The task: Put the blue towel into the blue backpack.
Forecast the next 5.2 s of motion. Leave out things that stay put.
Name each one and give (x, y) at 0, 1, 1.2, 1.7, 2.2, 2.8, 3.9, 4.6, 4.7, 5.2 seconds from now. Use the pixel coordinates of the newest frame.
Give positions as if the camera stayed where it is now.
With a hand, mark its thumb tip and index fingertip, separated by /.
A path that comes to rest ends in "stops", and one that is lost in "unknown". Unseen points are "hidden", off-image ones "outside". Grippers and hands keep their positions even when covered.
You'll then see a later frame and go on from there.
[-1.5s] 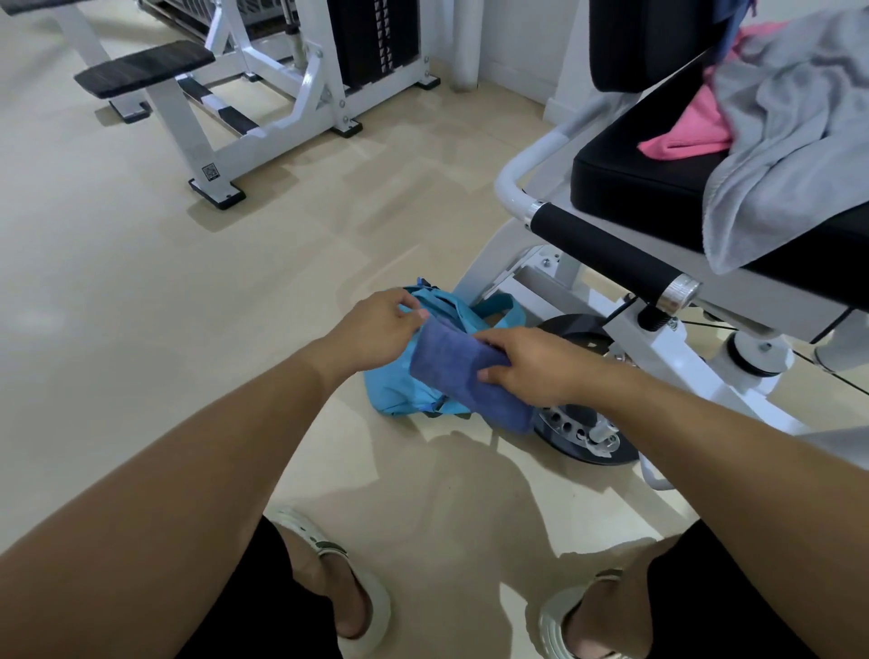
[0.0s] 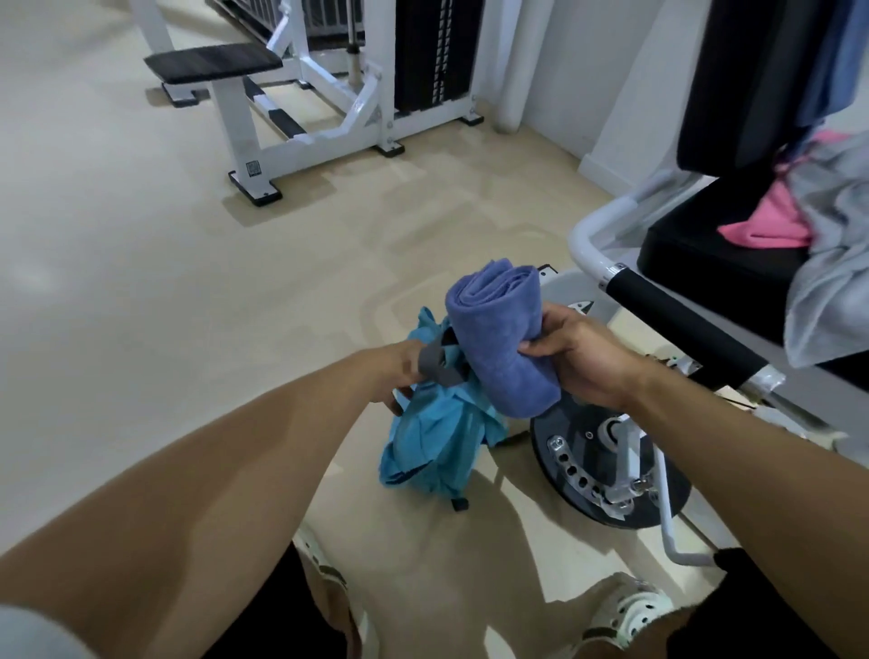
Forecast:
folded blue towel: (502, 340) (595, 383) (607, 386) (530, 389) (502, 415) (473, 407) (453, 395) (485, 383) (480, 387) (447, 392)
blue backpack: (437, 421) (469, 413) (477, 414) (482, 419) (495, 407) (490, 413) (486, 405) stops
left hand: (469, 384)/(446, 378) (422, 374)/(426, 343) (413, 367)/(413, 335) (448, 359)/(460, 347) (448, 353)/(450, 353) (430, 372)/(440, 371) (423, 376)/(434, 359) (418, 383)/(428, 378) (418, 384)/(426, 377) (418, 381)/(428, 366)
right hand: (515, 356)/(492, 321) (609, 386)/(595, 371) (625, 383)/(615, 375) (554, 407)/(552, 378) (512, 423)/(512, 411) (482, 403)/(486, 408) (461, 407)/(468, 394) (495, 405)/(512, 391) (485, 409)/(498, 395) (463, 405)/(463, 403)

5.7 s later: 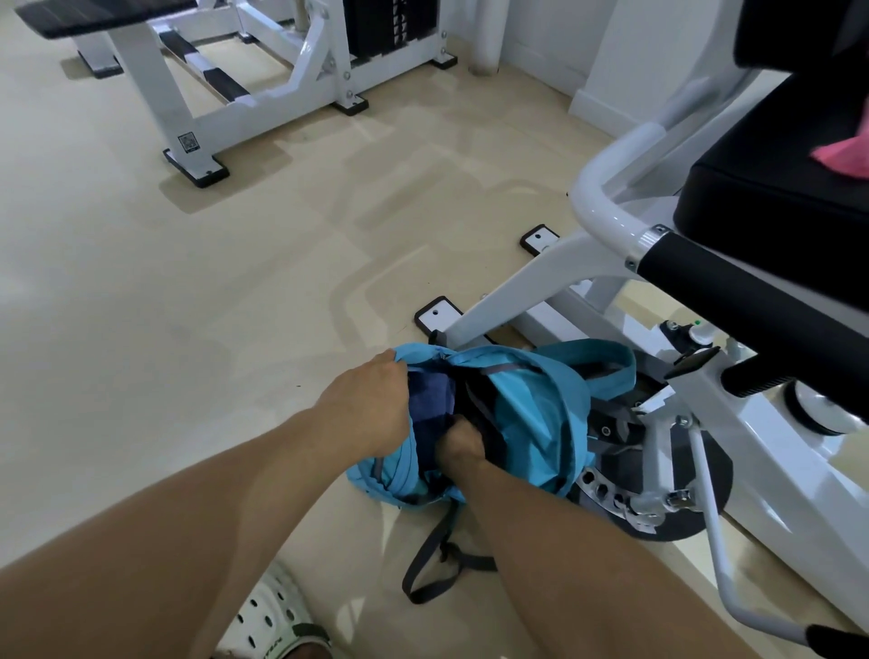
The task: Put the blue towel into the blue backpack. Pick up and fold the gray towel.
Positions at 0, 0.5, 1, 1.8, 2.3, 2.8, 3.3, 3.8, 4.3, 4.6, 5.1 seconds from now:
folded blue towel: (430, 405) (453, 458) stops
blue backpack: (470, 423) (461, 450) (472, 522) stops
gray towel: outside outside outside outside (818, 201) (659, 287) (541, 376) (458, 442) (475, 382) (496, 445) (470, 378)
left hand: (383, 404)/(397, 381) (374, 404)/(381, 388) (567, 319)/(571, 260) outside (858, 240)/outside (681, 243)/(659, 274) (536, 294)/(542, 293) (482, 328)/(500, 327) (404, 229)/(389, 199) (534, 362)/(530, 333) (443, 255)/(438, 273)
right hand: (453, 429)/(454, 421) (483, 416)/(479, 392) (669, 267)/(642, 179) outside outside outside/(827, 300) (546, 476)/(511, 449) (506, 391)/(542, 395) (582, 386)/(591, 404) (518, 369)/(521, 368) (609, 422)/(611, 432)

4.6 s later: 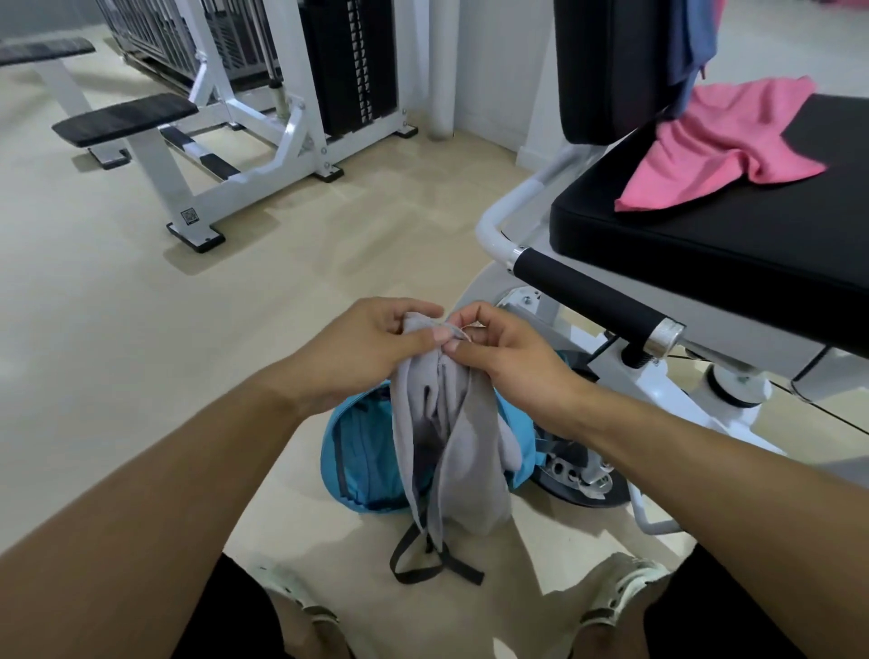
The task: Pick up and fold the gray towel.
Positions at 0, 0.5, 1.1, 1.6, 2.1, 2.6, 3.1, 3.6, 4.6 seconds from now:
gray towel: (452, 421) (432, 375) (438, 420) (446, 394) (445, 386) (461, 423) (477, 420) stops
left hand: (448, 335)/(449, 321) (385, 275)/(385, 287) (441, 330)/(445, 337) (444, 353)/(438, 326) (442, 328)/(429, 330) (458, 340)/(459, 349) (438, 336)/(445, 343) (447, 340)/(464, 349) (463, 341)/(475, 344)
right hand: (441, 343)/(442, 341) (525, 387)/(523, 392) (464, 346)/(446, 338) (469, 336)/(479, 306) (478, 342)/(462, 329) (463, 351)/(488, 363) (460, 355)/(461, 356) (459, 339)/(473, 352) (471, 331)/(469, 347)

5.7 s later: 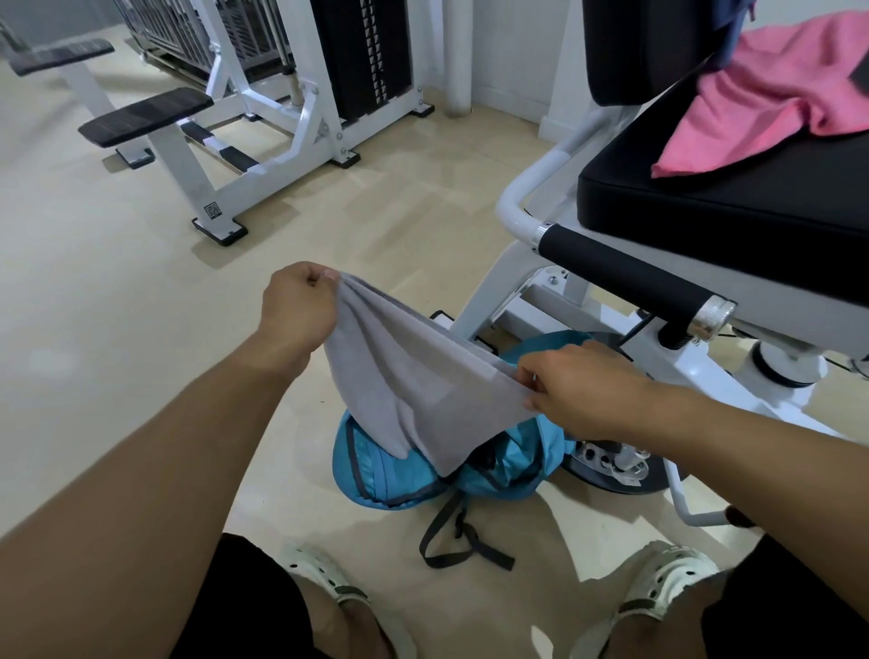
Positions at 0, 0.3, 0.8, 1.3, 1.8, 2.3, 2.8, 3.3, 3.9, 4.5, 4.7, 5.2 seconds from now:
gray towel: (421, 380) (429, 377) (438, 384) (451, 399) (420, 411) (493, 406) (490, 414) (466, 382) (461, 400) (422, 408) (441, 407) (469, 414)
left hand: (324, 267)/(337, 274) (334, 278)/(348, 286) (342, 296)/(339, 310) (421, 284)/(420, 308) (375, 276)/(377, 290) (458, 306)/(466, 319) (487, 316)/(497, 328) (451, 308)/(451, 317) (443, 321)/(436, 336) (439, 360)/(448, 323) (451, 362)/(468, 326) (435, 338)/(447, 325)
right hand: (521, 390)/(528, 389) (541, 366)/(547, 374) (541, 339)/(543, 346) (489, 405)/(469, 381) (476, 520)/(468, 530) (479, 356)/(476, 359) (480, 341)/(505, 333) (511, 376)/(540, 362) (500, 368)/(519, 362) (483, 423)/(469, 391) (475, 402)/(474, 339) (464, 403)/(475, 392)

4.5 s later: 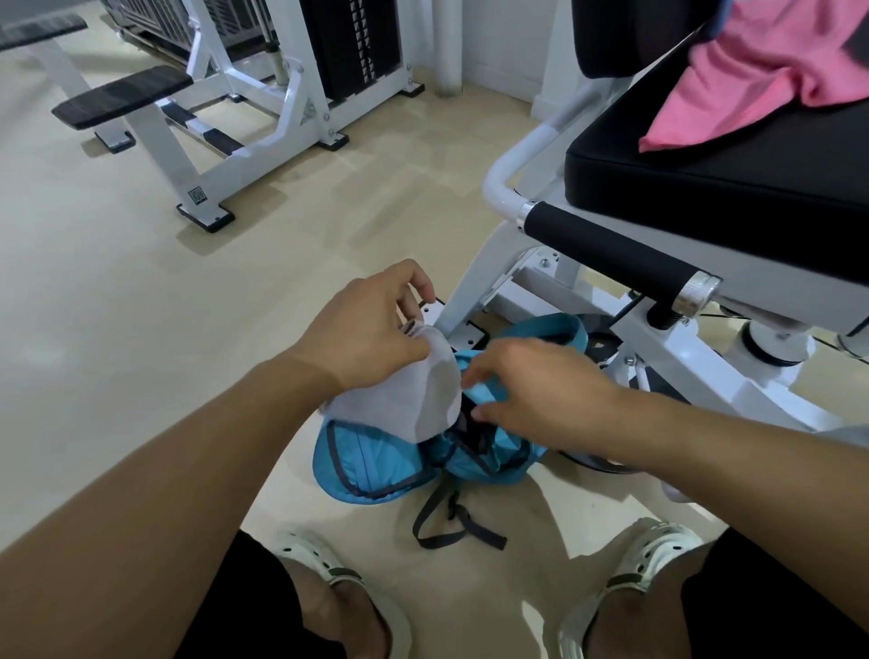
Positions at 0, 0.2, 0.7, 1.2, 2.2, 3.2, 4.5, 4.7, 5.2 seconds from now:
gray towel: (407, 391) (425, 389) (455, 397) (416, 373) (432, 390) (436, 384) (442, 399) (435, 389) (442, 392)
left hand: (424, 343)/(433, 305) (435, 345)/(452, 307) (419, 321)/(431, 307) (424, 290)/(426, 284) (463, 298)/(440, 342) (444, 312)/(450, 328) (454, 319)/(466, 342) (448, 304)/(443, 346) (455, 308)/(450, 344)
right hand: (470, 405)/(456, 374) (461, 384)/(460, 321) (451, 386)/(462, 375) (436, 405)/(443, 387) (468, 363)/(463, 316) (465, 325)/(485, 323) (467, 346)/(473, 336) (467, 338)/(479, 333) (476, 319)/(473, 313)

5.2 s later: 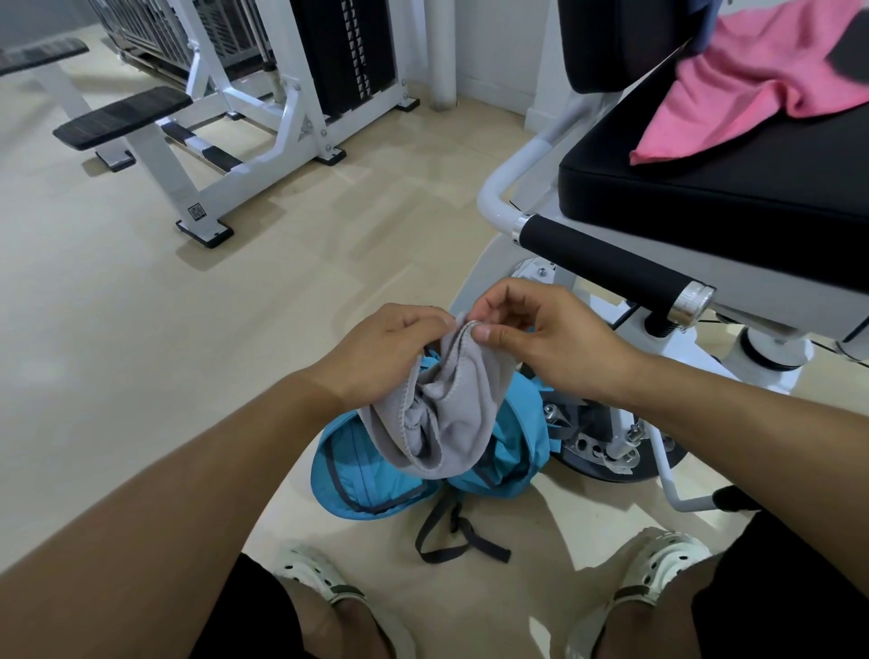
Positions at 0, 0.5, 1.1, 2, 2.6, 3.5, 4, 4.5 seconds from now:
gray towel: (441, 405) (436, 412) (427, 377) (441, 372) (459, 415) (463, 395) (469, 404) (459, 395)
left hand: (453, 321)/(449, 356) (467, 362)/(470, 359) (354, 306)/(296, 350) (344, 330)/(343, 338) (438, 327)/(433, 339) (458, 323)/(451, 338) (460, 311)/(447, 338) (467, 389)/(446, 347)
right hand: (474, 332)/(471, 326) (466, 344)/(470, 339) (541, 309)/(537, 316) (546, 288)/(550, 307) (457, 321)/(467, 334) (454, 336)/(461, 314) (435, 361)/(449, 318) (450, 390)/(432, 331)

